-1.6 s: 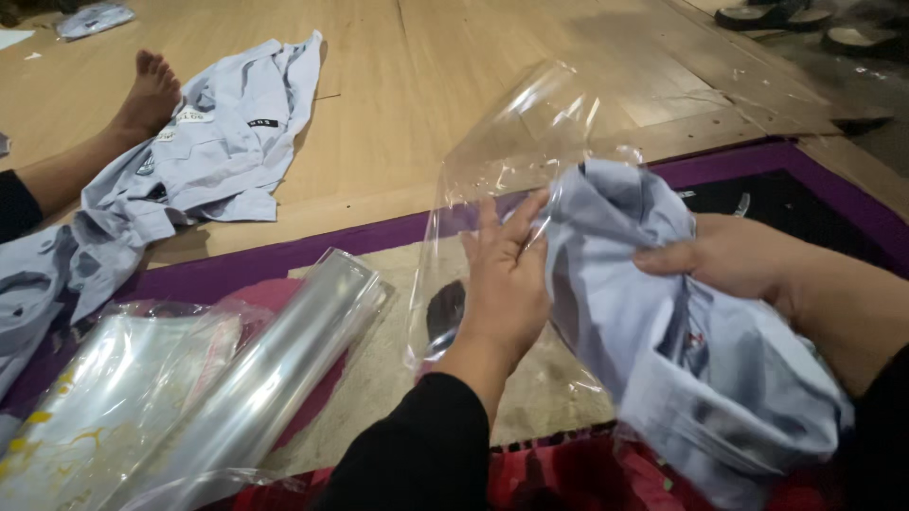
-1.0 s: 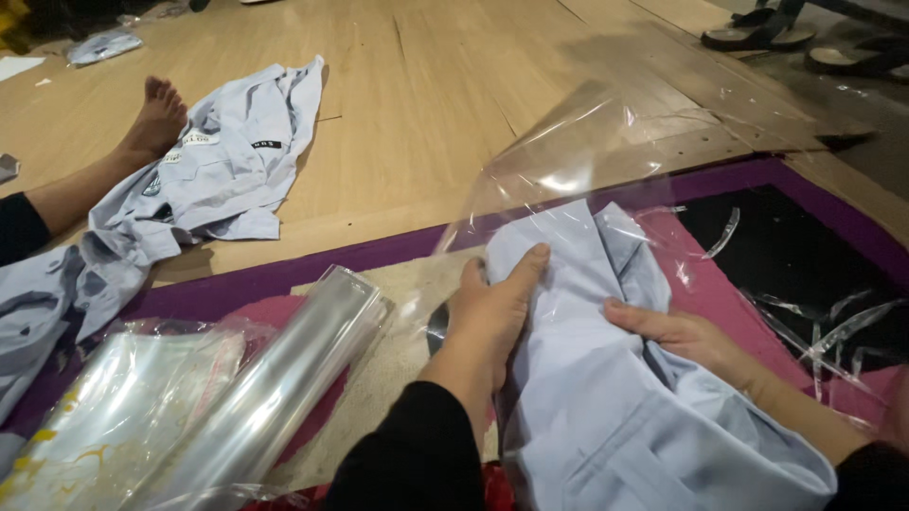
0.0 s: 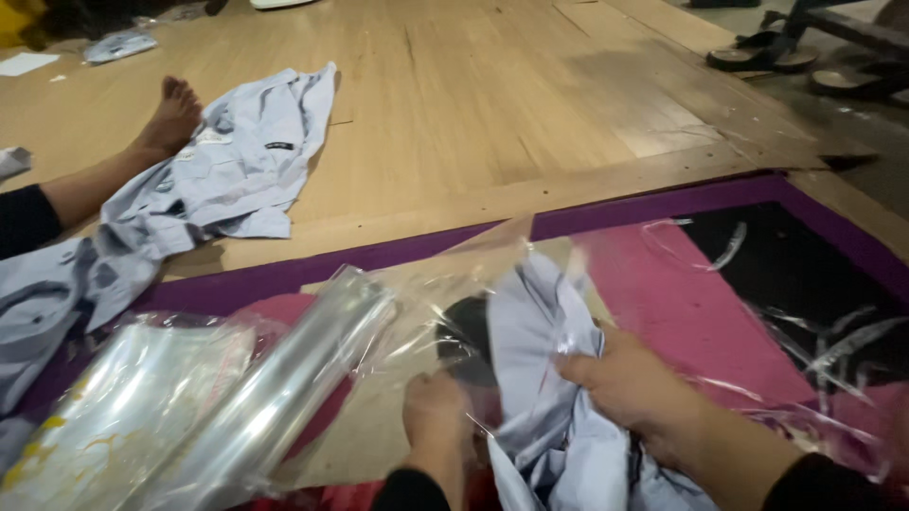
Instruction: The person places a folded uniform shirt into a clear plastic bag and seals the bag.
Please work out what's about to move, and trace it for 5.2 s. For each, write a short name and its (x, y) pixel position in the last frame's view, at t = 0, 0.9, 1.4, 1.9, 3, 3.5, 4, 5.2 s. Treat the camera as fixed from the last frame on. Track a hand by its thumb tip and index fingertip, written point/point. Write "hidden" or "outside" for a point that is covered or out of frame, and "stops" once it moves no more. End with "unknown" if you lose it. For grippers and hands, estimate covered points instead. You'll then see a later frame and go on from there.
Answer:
folded light blue uniform shirt: (568, 397) (519, 428) (515, 413) (525, 421) (505, 388) (556, 411) (575, 378) (626, 388)
clear plastic bag: (454, 319) (444, 310) (429, 312) (418, 303) (401, 287) (438, 217) (521, 182) (626, 235)
left hand: (454, 394)/(445, 393) (377, 317)/(388, 308) (370, 263)/(289, 265) (346, 244)/(246, 227) (418, 241)/(401, 233) (520, 269)/(546, 254) (581, 285)/(605, 257) (546, 316)/(484, 279)
right hand: (554, 355)/(549, 325) (508, 378)/(504, 346) (506, 377)/(499, 355) (506, 381)/(497, 356) (487, 351)/(480, 326) (529, 341)/(536, 293) (568, 298)/(566, 292) (615, 326)/(623, 313)

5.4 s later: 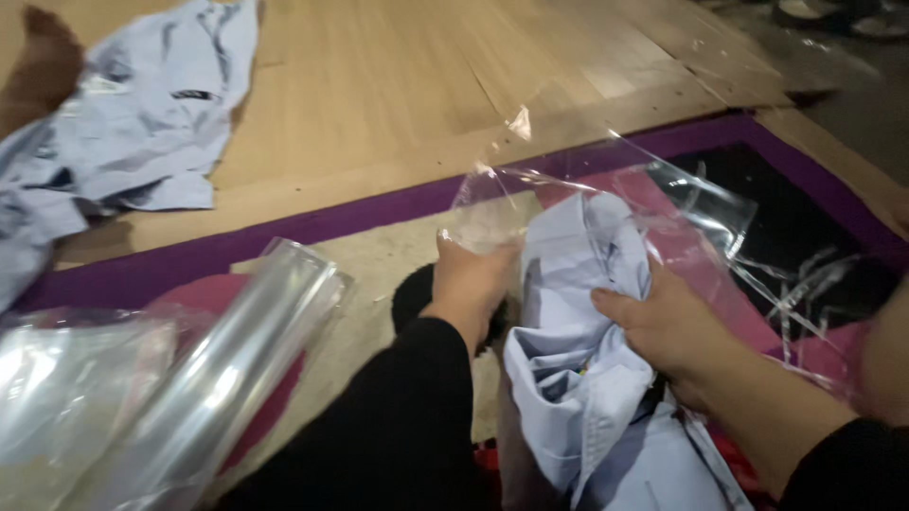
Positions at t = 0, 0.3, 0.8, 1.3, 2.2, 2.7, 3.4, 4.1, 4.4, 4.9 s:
folded light blue uniform shirt: (604, 362) (617, 348) (586, 361) (570, 337) (594, 391) (568, 390) (497, 276) (563, 360) (563, 340) (559, 343)
clear plastic bag: (596, 192) (612, 189) (546, 232) (496, 240) (515, 244) (519, 252) (482, 218) (524, 266) (521, 270) (535, 282)
left hand: (519, 250)/(460, 225) (515, 262)/(519, 256) (465, 302)/(441, 288) (450, 367)/(439, 332) (557, 246)/(486, 169) (479, 230)/(482, 234) (656, 333)/(650, 332) (523, 421)/(518, 396) (456, 364)/(460, 340) (391, 336)/(440, 356)
right hand: (577, 313)/(591, 275) (599, 284)/(606, 253) (572, 288)/(573, 268) (539, 268)/(550, 233) (536, 279)/(527, 277) (519, 324)/(526, 293) (502, 286)/(523, 250) (530, 303)/(565, 233) (575, 270)/(564, 217) (565, 309)/(560, 277)

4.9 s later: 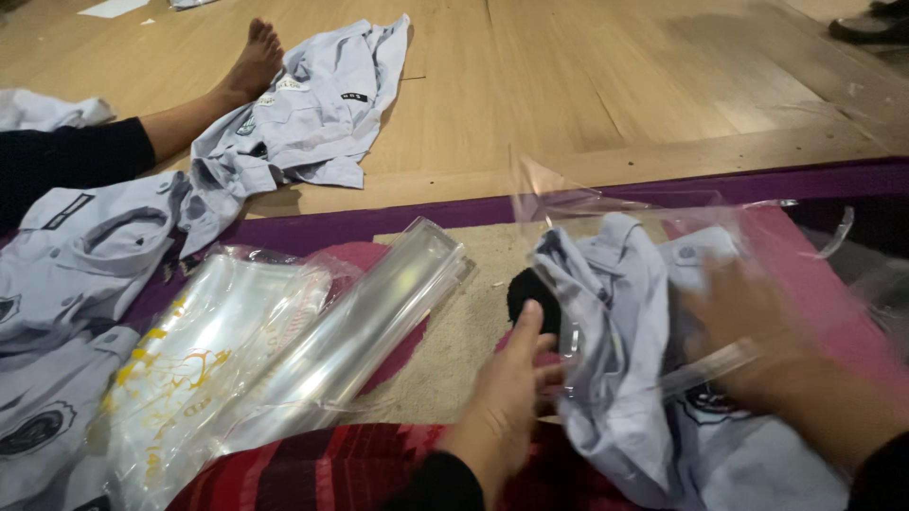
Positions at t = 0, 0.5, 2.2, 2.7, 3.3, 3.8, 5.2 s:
folded light blue uniform shirt: (668, 362) (673, 363) (594, 300) (631, 324) (655, 331) (648, 317) (650, 316)
clear plastic bag: (675, 284) (665, 308) (571, 287) (629, 318) (654, 324) (647, 319) (653, 328)
left hand: (534, 308)/(563, 340) (545, 319)/(529, 341) (534, 363)/(521, 357) (521, 352)/(517, 364) (516, 365)/(516, 367) (527, 364)/(527, 372) (528, 369)/(542, 401)
right hand: (680, 329)/(678, 297) (566, 432)/(558, 378) (515, 336)/(510, 290) (660, 406)/(658, 359) (643, 400)/(662, 338) (612, 474)/(594, 380) (659, 461)/(652, 383)

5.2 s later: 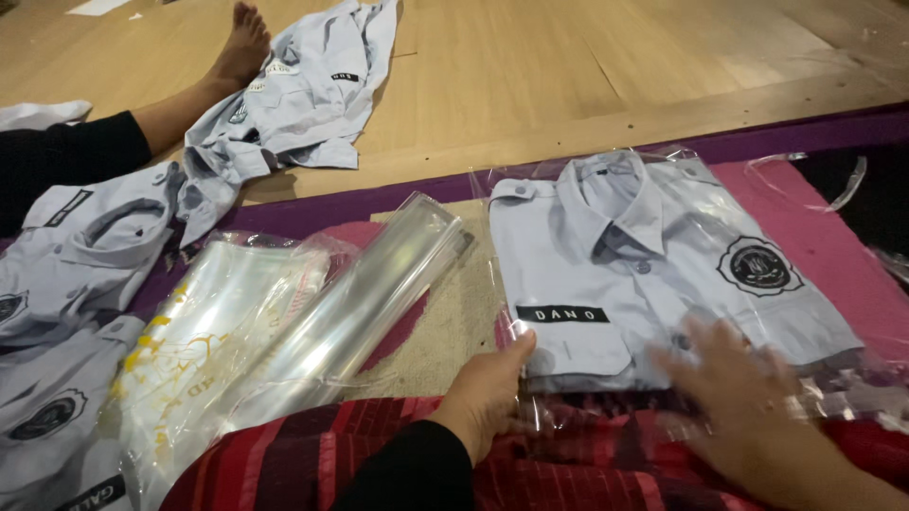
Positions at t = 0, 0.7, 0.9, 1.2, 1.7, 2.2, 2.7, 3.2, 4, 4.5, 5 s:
folded light blue uniform shirt: (653, 277) (649, 274) (654, 274) (650, 276) (622, 220) (625, 240) (590, 253) (742, 218) (585, 275) (594, 230) (601, 238)
clear plastic bag: (656, 287) (651, 292) (657, 283) (653, 290) (625, 240) (629, 258) (588, 264) (742, 236) (587, 292) (598, 254) (605, 261)
left hand: (529, 335)/(545, 367) (554, 376)/(541, 368) (556, 374)/(540, 371) (553, 384)/(545, 379) (501, 314)/(505, 321) (487, 346)/(480, 343) (775, 305)/(673, 266) (788, 221)/(783, 173) (470, 370)/(456, 381) (465, 338)/(462, 357) (476, 364)/(469, 369)
right hand: (667, 423)/(657, 345) (777, 439)/(753, 439) (865, 325)/(867, 357) (817, 348)/(837, 372) (785, 312)/(789, 321) (778, 293)/(760, 318) (689, 378)/(682, 359) (737, 341)/(659, 346) (733, 351)/(727, 356) (763, 331)/(754, 335) (765, 320)/(771, 327)

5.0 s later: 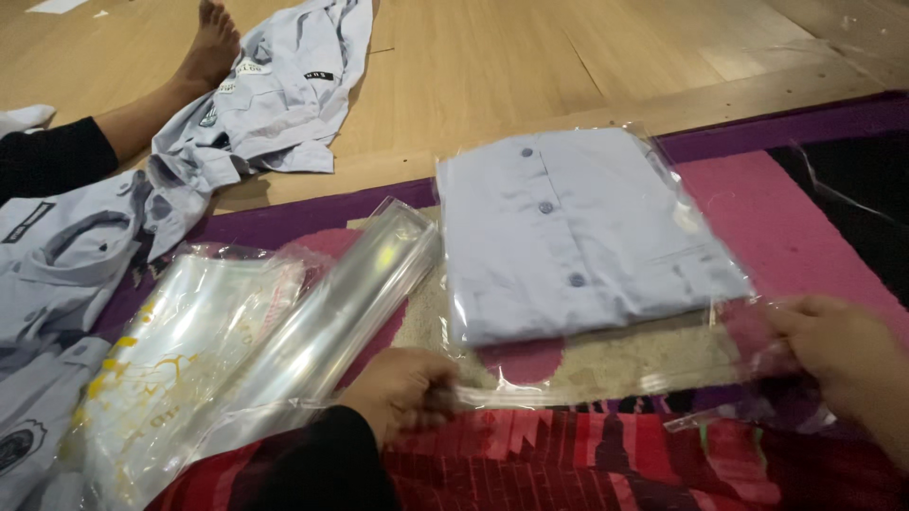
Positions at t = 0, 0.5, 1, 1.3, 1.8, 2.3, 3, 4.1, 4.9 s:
folded light blue uniform shirt: (582, 238) (594, 249) (583, 229) (569, 220) (566, 225) (566, 224) (561, 225) (562, 226) (545, 232)
clear plastic bag: (587, 263) (598, 270) (588, 251) (574, 246) (571, 250) (576, 251) (573, 251) (572, 252) (556, 257)
left hand: (458, 373)/(450, 379) (470, 358)/(462, 369) (467, 335)/(468, 342) (436, 356)/(440, 369) (433, 345)/(435, 360) (458, 359)/(468, 352) (466, 362)/(473, 367) (455, 365)/(463, 377) (432, 366)/(441, 372)
right hand: (749, 317)/(754, 323) (757, 330)/(767, 349) (723, 300)/(745, 318) (749, 321)/(740, 332) (756, 324)/(781, 310) (478, 361)/(465, 343) (448, 382)/(447, 366) (456, 385)/(455, 374) (458, 388)/(457, 376)

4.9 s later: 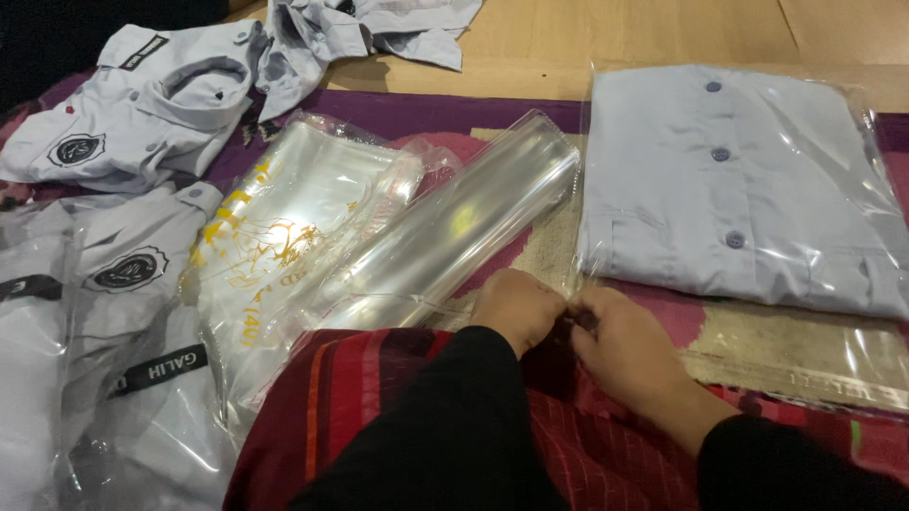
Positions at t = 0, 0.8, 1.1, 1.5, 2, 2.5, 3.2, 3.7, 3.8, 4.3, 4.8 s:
left hand: (551, 305)/(552, 314) (554, 299)/(548, 278) (549, 301)/(551, 287) (541, 303)/(552, 297) (559, 307)/(556, 302) (590, 282)/(552, 300) (532, 310)/(527, 333) (536, 304)/(540, 327) (533, 307)/(537, 329) (538, 303)/(538, 322) (555, 297)/(548, 315)
right hand: (572, 334)/(568, 322) (572, 332)/(567, 331) (567, 335)/(565, 321) (575, 328)/(564, 316) (582, 330)/(574, 312) (586, 333)/(574, 335) (588, 338)/(575, 347) (591, 337)/(577, 347) (590, 337)/(576, 347) (593, 339)/(580, 345) (575, 336)/(574, 318)

